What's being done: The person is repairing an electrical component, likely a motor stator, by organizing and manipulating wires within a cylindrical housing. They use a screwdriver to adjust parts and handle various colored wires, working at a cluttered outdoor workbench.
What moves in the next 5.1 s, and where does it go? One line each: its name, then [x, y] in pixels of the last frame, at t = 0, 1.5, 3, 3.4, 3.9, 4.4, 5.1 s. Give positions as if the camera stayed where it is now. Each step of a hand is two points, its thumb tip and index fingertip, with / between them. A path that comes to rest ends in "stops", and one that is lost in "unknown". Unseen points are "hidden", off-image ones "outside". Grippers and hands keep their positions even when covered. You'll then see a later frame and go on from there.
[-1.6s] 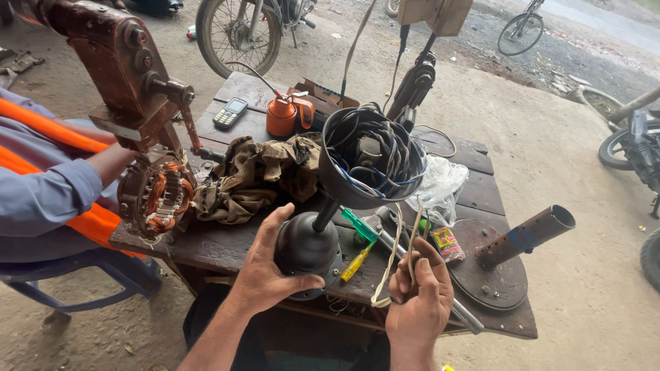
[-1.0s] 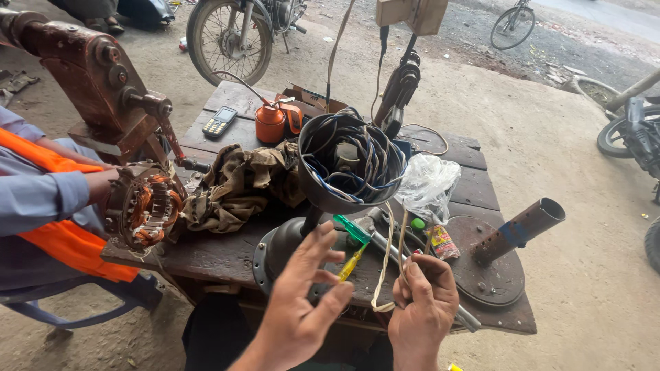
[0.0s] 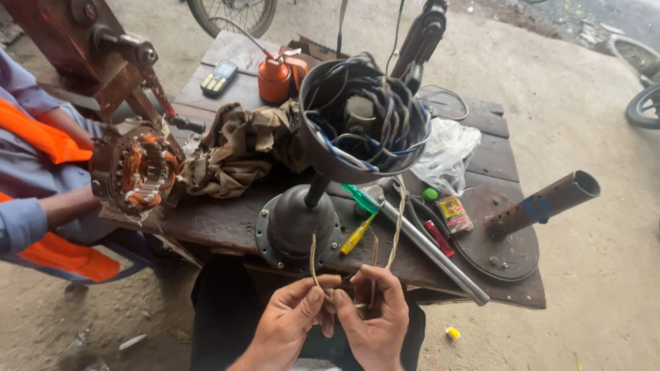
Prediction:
cream twin test lead wire: [356, 294] [367, 269] [425, 271] outside [522, 190] [471, 179] [471, 179]
left hand: [317, 290]/[338, 282] [340, 281]/[354, 295] [359, 269]/[378, 284] [423, 321]/[438, 323] [329, 337]/[338, 321] [276, 249]/[266, 220] [287, 265]/[279, 205]
right hand: [341, 295]/[363, 270] [387, 224]/[399, 212] [419, 280]/[425, 256] [576, 197]/[563, 191] [601, 178]/[586, 179] [558, 225]/[563, 227] [412, 217]/[422, 215]

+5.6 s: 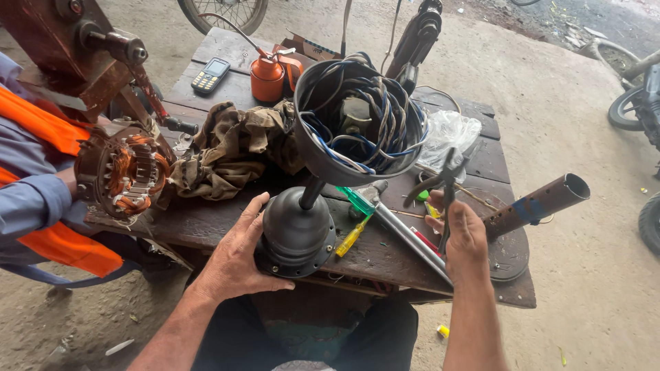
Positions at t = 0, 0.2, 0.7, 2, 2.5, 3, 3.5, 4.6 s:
black ceiling fan motor with downrod and wire-filled canopy: [308, 198] [306, 187] [299, 185] [304, 183] [303, 186] [305, 188] [302, 188] [297, 185]
dark metal pliers: [444, 188] [443, 213] [349, 233] [337, 264] [343, 257] [344, 273] [328, 266] [308, 284]
left hand: [289, 290]/[280, 205] [289, 279]/[281, 197] [290, 277]/[285, 194] [297, 281]/[280, 196] [297, 277]/[275, 196] [292, 282]/[266, 202] [295, 276]/[272, 195] [290, 274]/[269, 192]
right hand: [452, 206]/[436, 198] [431, 242]/[435, 222] [342, 260]/[354, 250] [324, 297]/[340, 288] [325, 289]/[342, 282] [323, 304]/[341, 298] [314, 301]/[332, 296] [311, 321]/[321, 303]

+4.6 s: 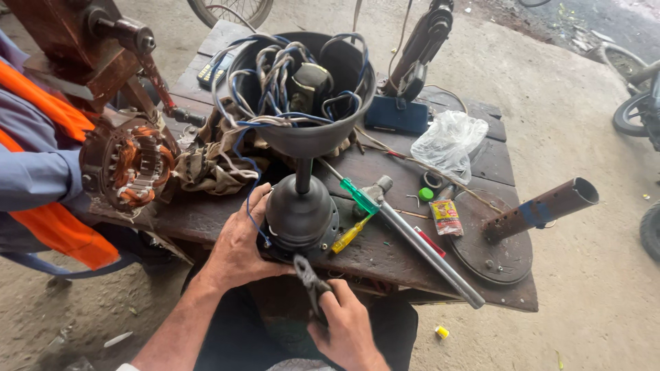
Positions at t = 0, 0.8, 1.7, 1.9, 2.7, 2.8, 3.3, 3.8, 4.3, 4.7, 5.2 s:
black ceiling fan motor with downrod and wire-filled canopy: [303, 182] [311, 183] [313, 180] [312, 181] [315, 179] [318, 179] [319, 184] [323, 184] [308, 184] stops
dark metal pliers: [312, 283] [404, 183] [408, 194] stops
green-handled screwdriver: [353, 191] [356, 193] [452, 175] [446, 171] [418, 148] [427, 138] [416, 110] [419, 136] [453, 243] [431, 269] [432, 272]
left hand: [294, 274]/[275, 189] [307, 271]/[273, 187] [294, 257]/[299, 185] [293, 257]/[301, 186] [291, 251]/[299, 180] [292, 251]/[301, 179] [295, 244]/[294, 171] [295, 249]/[296, 176] [308, 265]/[274, 191] [301, 270]/[291, 184] [304, 271]/[295, 187]
right hand: [313, 321]/[325, 304] [365, 208]/[380, 192] [552, 166]/[536, 112] [559, 163]/[523, 110] [512, 116]/[458, 114] [512, 104]/[460, 120] [527, 70]/[457, 92] [544, 87]/[477, 97] [640, 193]/[527, 181] [576, 216]/[487, 211] [601, 233]/[500, 219]

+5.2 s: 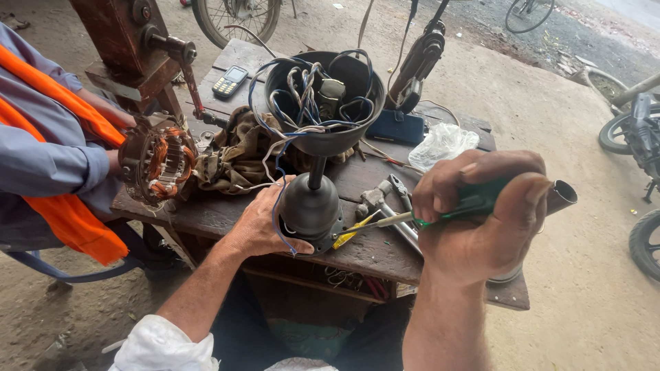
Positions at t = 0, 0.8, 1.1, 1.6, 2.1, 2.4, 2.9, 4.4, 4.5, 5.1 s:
black ceiling fan motor with downrod and wire-filled canopy: [316, 178] [317, 181] [319, 191] [324, 194] [325, 183] [322, 182] [322, 183] [336, 189] [334, 185] [327, 193]
green-handled screwdriver: [425, 214] [416, 190] [420, 186] [439, 184] [433, 213] [445, 231] [436, 221] [412, 168] [412, 163] [441, 158]
left hand: [310, 257]/[303, 181] [311, 248]/[304, 184] [311, 244]/[307, 181] [313, 237]/[300, 174] [317, 251]/[289, 186] [310, 254]/[281, 189] [313, 258]/[303, 186] [320, 242]/[303, 179] stops
right hand: [548, 183]/[477, 180] [499, 151]/[446, 176] [518, 159]/[447, 172] [538, 179]/[464, 162] [557, 198]/[484, 188] [578, 226]/[498, 210] [546, 202]/[474, 195] [502, 135]/[487, 134] [494, 124]/[469, 127] [524, 127]/[469, 137]

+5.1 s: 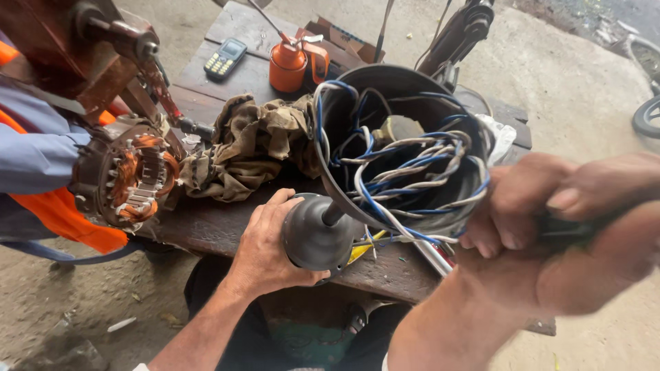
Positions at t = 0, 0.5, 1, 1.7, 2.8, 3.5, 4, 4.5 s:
black ceiling fan motor with downrod and wire-filled canopy: [333, 214] [324, 211] [340, 231] [331, 203] [331, 204] [332, 207] [336, 213] [342, 221]
green-handled screwdriver: [505, 235] [512, 304] [546, 261] outside outside outside outside [501, 355]
left hand: [321, 275]/[302, 198] [321, 283]/[302, 205] [322, 275]/[297, 193] [325, 287]/[292, 205] [327, 290]/[297, 209] [330, 287]/[299, 205] stops
right hand: outside/[558, 215] [641, 277]/[554, 263] outside/[557, 224] outside outside outside/[606, 369] outside outside/[555, 334]

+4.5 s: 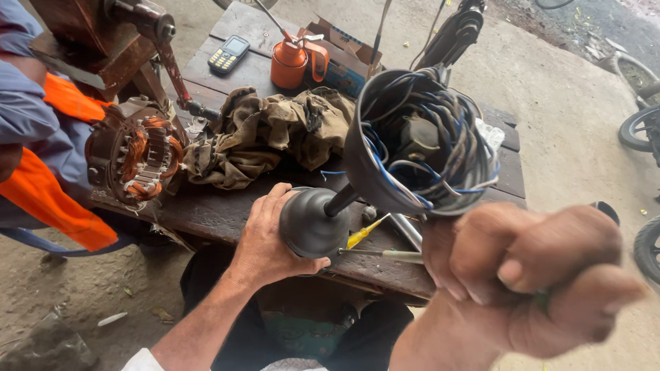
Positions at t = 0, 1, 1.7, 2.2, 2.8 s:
black ceiling fan motor with downrod and wire-filled canopy: [336, 204] [333, 208] [331, 191] [335, 206] [334, 209]
green-handled screwdriver: [469, 268] [471, 244] [547, 292] [466, 215] [438, 229]
left hand: [323, 266]/[303, 191] [326, 266]/[304, 194] [320, 273]/[286, 184] [345, 238]/[326, 172] [364, 200]/[363, 201]
right hand: outside/[516, 254] [627, 227]/[529, 224] outside/[639, 254] [509, 216]/[503, 229] [396, 254]/[405, 254]

